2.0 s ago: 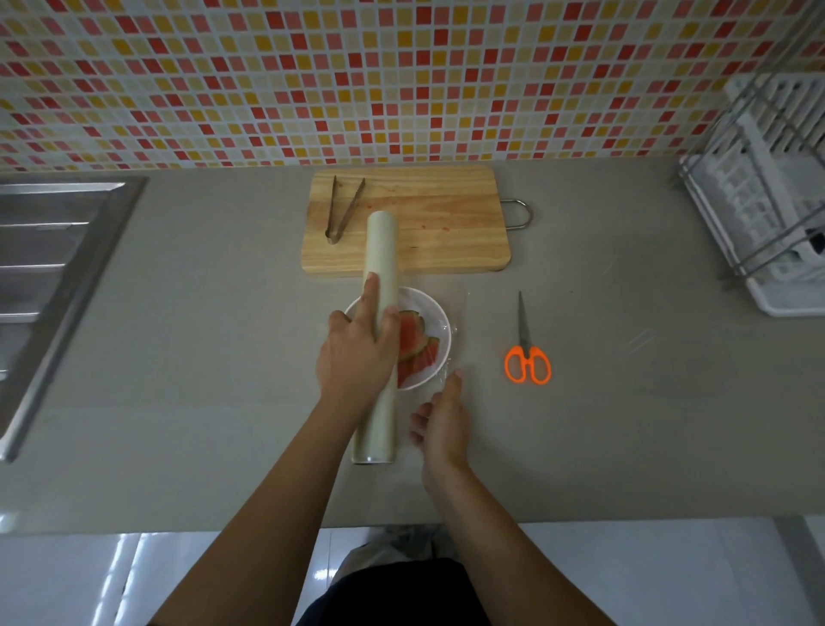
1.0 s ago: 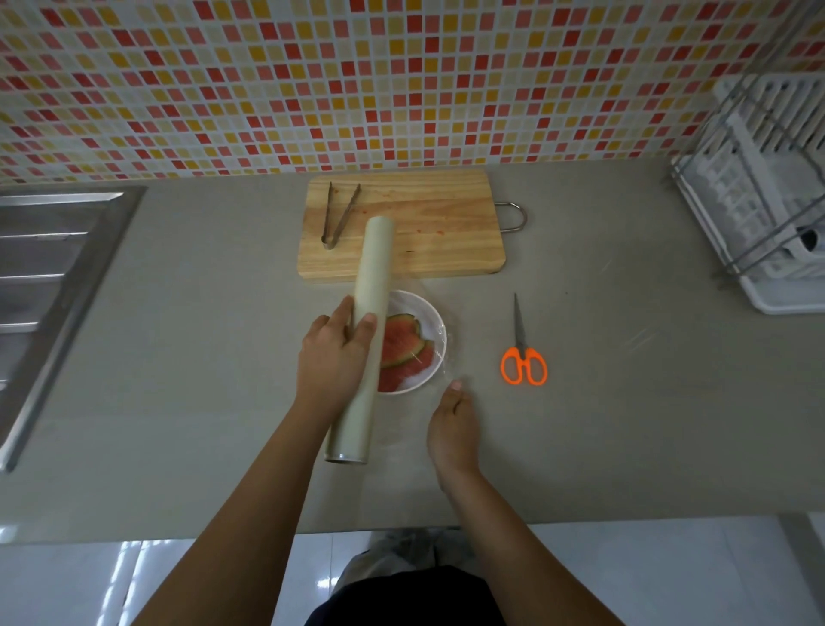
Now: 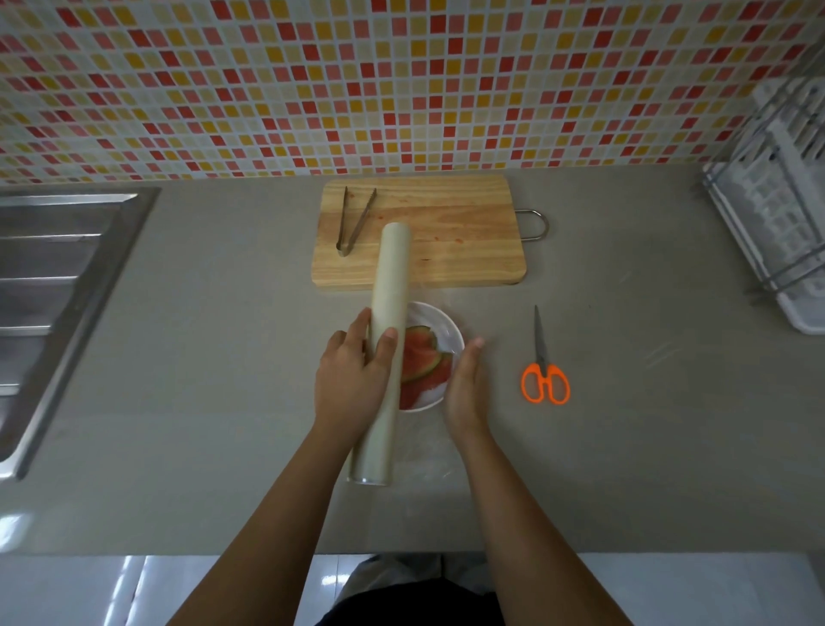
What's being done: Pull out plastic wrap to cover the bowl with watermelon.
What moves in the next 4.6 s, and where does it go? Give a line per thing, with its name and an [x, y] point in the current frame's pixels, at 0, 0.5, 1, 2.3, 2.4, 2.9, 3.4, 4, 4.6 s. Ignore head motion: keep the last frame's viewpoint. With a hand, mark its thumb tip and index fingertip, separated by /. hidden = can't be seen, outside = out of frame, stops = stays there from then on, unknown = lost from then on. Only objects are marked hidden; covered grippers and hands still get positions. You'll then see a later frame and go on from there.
roll of plastic wrap: [385, 351] [384, 351] [382, 347] [323, 355] [326, 359] [328, 353] [325, 360] stops
left hand: [385, 327]/[364, 300] [383, 326]/[365, 302] [382, 324]/[361, 301] [318, 331]/[317, 321] [317, 333]/[319, 326] [330, 341]/[330, 350] [316, 344]/[314, 333] stops
right hand: [477, 336]/[435, 347] [421, 421]/[459, 290] [419, 416]/[434, 295] [420, 409]/[422, 306] [419, 407]/[418, 308] [425, 402]/[424, 308] [432, 410]/[428, 308] [441, 394]/[474, 365] [449, 396]/[455, 394]

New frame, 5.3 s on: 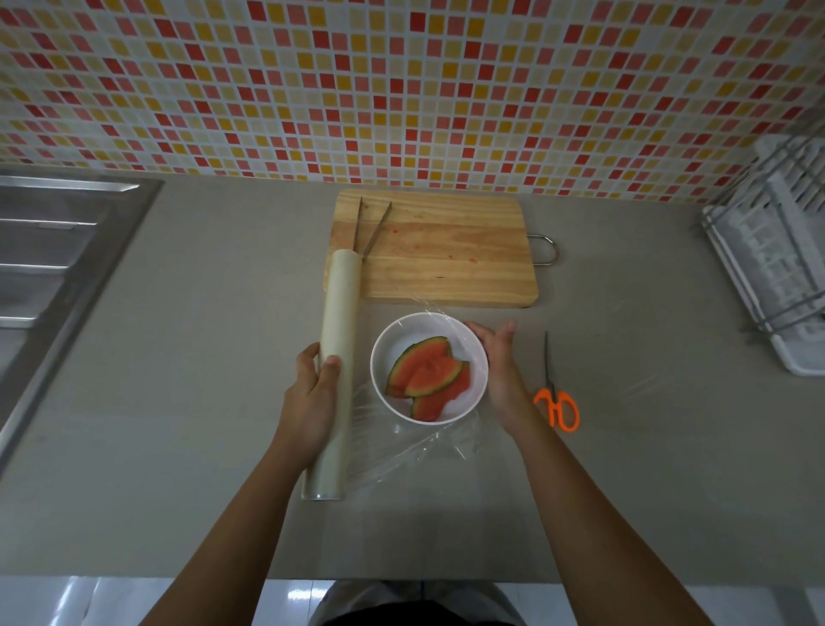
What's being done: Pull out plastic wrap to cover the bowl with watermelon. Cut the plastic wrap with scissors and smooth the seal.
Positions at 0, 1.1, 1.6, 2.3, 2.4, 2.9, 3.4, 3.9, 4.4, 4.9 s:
orange-handled scissors: [552, 390] [552, 390] [552, 390] [552, 390] [552, 390] [544, 346] [558, 370] [425, 390] [351, 523] [327, 579]
left hand: [329, 354]/[323, 342] [329, 363]/[313, 364] [340, 377]/[311, 391] [321, 394]/[312, 414] [322, 396]/[315, 408] [321, 397]/[310, 394] [322, 417]/[300, 406] [325, 423]/[306, 435] [323, 424]/[308, 433] [322, 419]/[308, 427]
right hand: [505, 311]/[442, 330] [475, 330]/[454, 342] [480, 333]/[459, 344] [479, 331]/[456, 335] [479, 330]/[453, 337] [528, 385]/[545, 369] [557, 384]/[573, 382] [417, 403]/[413, 386] [328, 542]/[351, 529] [302, 602]/[323, 595]

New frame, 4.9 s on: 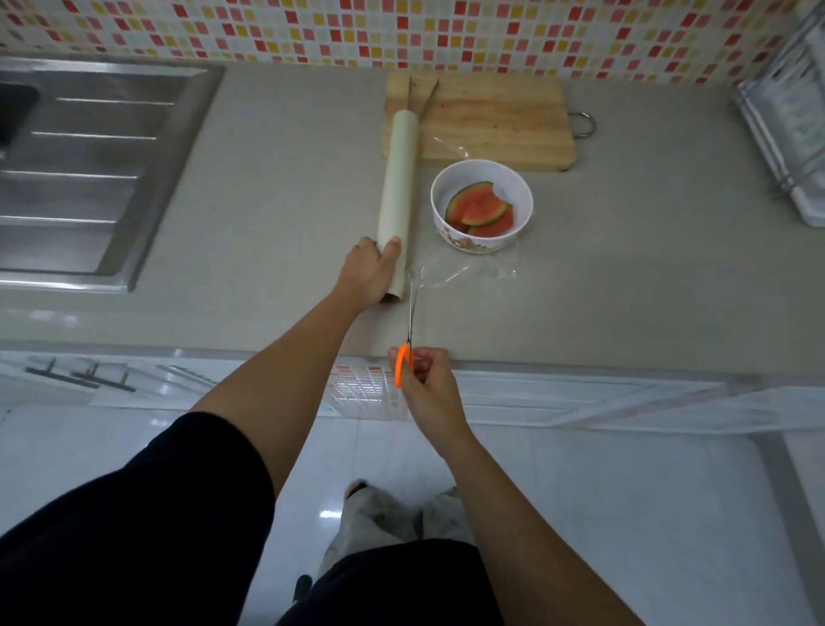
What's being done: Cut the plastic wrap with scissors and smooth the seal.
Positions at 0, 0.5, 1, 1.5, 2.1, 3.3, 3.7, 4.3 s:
roll of plastic wrap: [397, 203] [396, 204] [397, 202] [396, 201] [397, 202] [392, 205] [388, 204] [380, 210]
orange-handled scissors: [407, 343] [397, 324] [401, 309] [403, 310] [410, 283] [409, 240] [403, 230] [401, 212]
left hand: [394, 237]/[378, 257] [394, 237]/[380, 257] [396, 236]/[380, 257] [394, 234]/[381, 256] [392, 235]/[381, 258] [387, 240]/[373, 257] [383, 238]/[369, 255] [373, 241]/[358, 257]
right hand: [391, 351]/[404, 356] [385, 327]/[392, 343] [387, 315]/[397, 329] [384, 315]/[395, 323] [395, 284]/[404, 314] [392, 243]/[386, 266] [391, 234]/[386, 256] [387, 210]/[381, 234]

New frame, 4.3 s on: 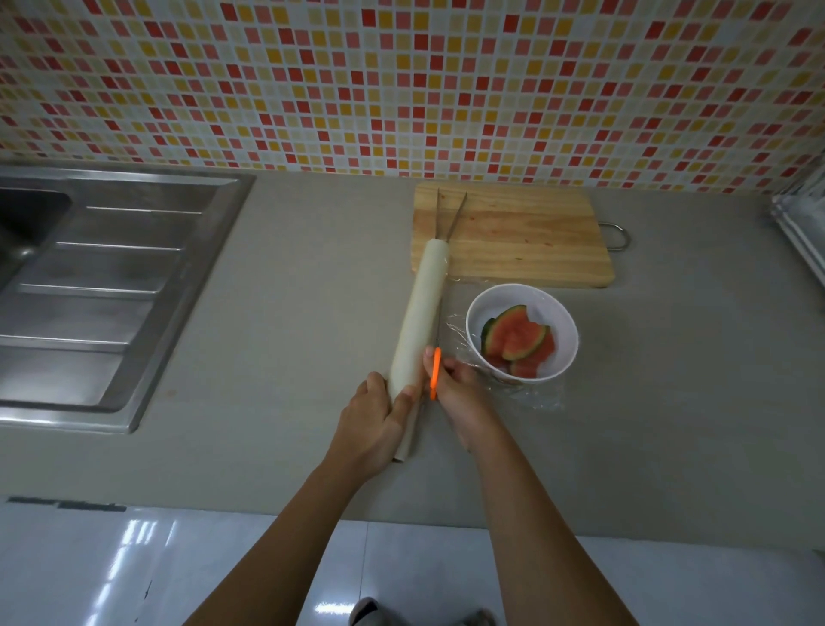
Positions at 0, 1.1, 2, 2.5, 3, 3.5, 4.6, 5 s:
roll of plastic wrap: [414, 345] [386, 348] [316, 347] [309, 336] stops
orange-handled scissors: [437, 350] [429, 309] [387, 325] [369, 369] stops
left hand: [407, 383]/[389, 400] [366, 387]/[351, 403] [300, 390]/[286, 409] [302, 377]/[283, 386] [311, 365]/[268, 332] [423, 295]/[434, 329] [441, 325]/[451, 357] [465, 287]/[474, 320]
right hand: [422, 346]/[414, 370] [414, 302]/[408, 328] [368, 325]/[375, 346] [369, 370]/[378, 375] [374, 357]/[384, 342] [583, 274]/[575, 291] [569, 289]/[565, 297] [564, 305]/[553, 330]

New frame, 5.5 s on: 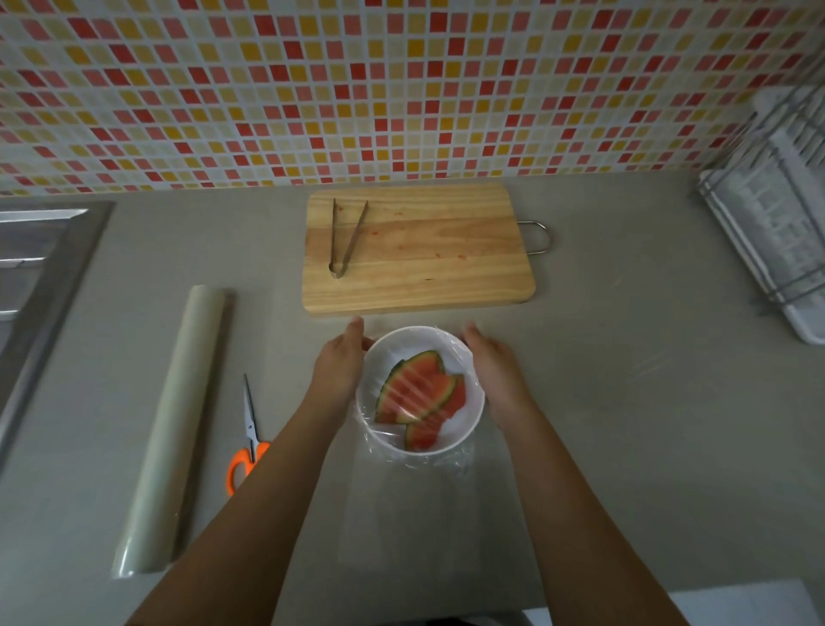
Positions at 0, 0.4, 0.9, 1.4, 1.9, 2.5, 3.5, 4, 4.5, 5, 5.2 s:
left hand: [355, 318]/[382, 346] [345, 313]/[365, 338] [344, 313]/[363, 337] [359, 342]/[377, 347] [365, 362]/[388, 342] [355, 378]/[367, 376] [362, 324]/[409, 348] [350, 327]/[380, 368] [349, 351]/[373, 373] [329, 360]/[359, 379] [331, 356]/[357, 374]
right hand: [470, 321]/[444, 346] [478, 315]/[446, 326] [490, 308]/[458, 336] [470, 340]/[458, 346] [472, 358]/[453, 334] [506, 354]/[503, 353] [485, 300]/[417, 332] [484, 300]/[424, 345] [492, 328]/[435, 348] [485, 324]/[441, 376] [477, 325]/[448, 378]

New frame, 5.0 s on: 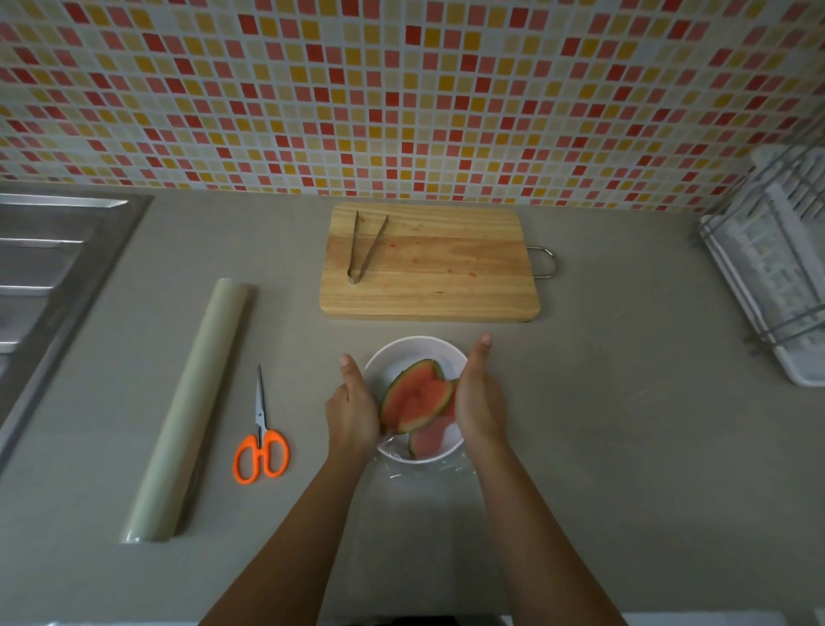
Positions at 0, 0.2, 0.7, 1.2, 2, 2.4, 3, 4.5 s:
left hand: [342, 357]/[366, 379] [344, 353]/[365, 375] [333, 346]/[379, 380] [344, 303]/[373, 307] [385, 364]/[389, 372] [371, 341]/[390, 369] [371, 334]/[389, 368] [363, 317]/[370, 331]
right hand: [491, 335]/[445, 382] [483, 336]/[451, 386] [475, 336]/[484, 374] [495, 349]/[458, 404] [446, 355]/[450, 371] [427, 350]/[437, 352] [413, 334]/[416, 353] [428, 326]/[425, 319]

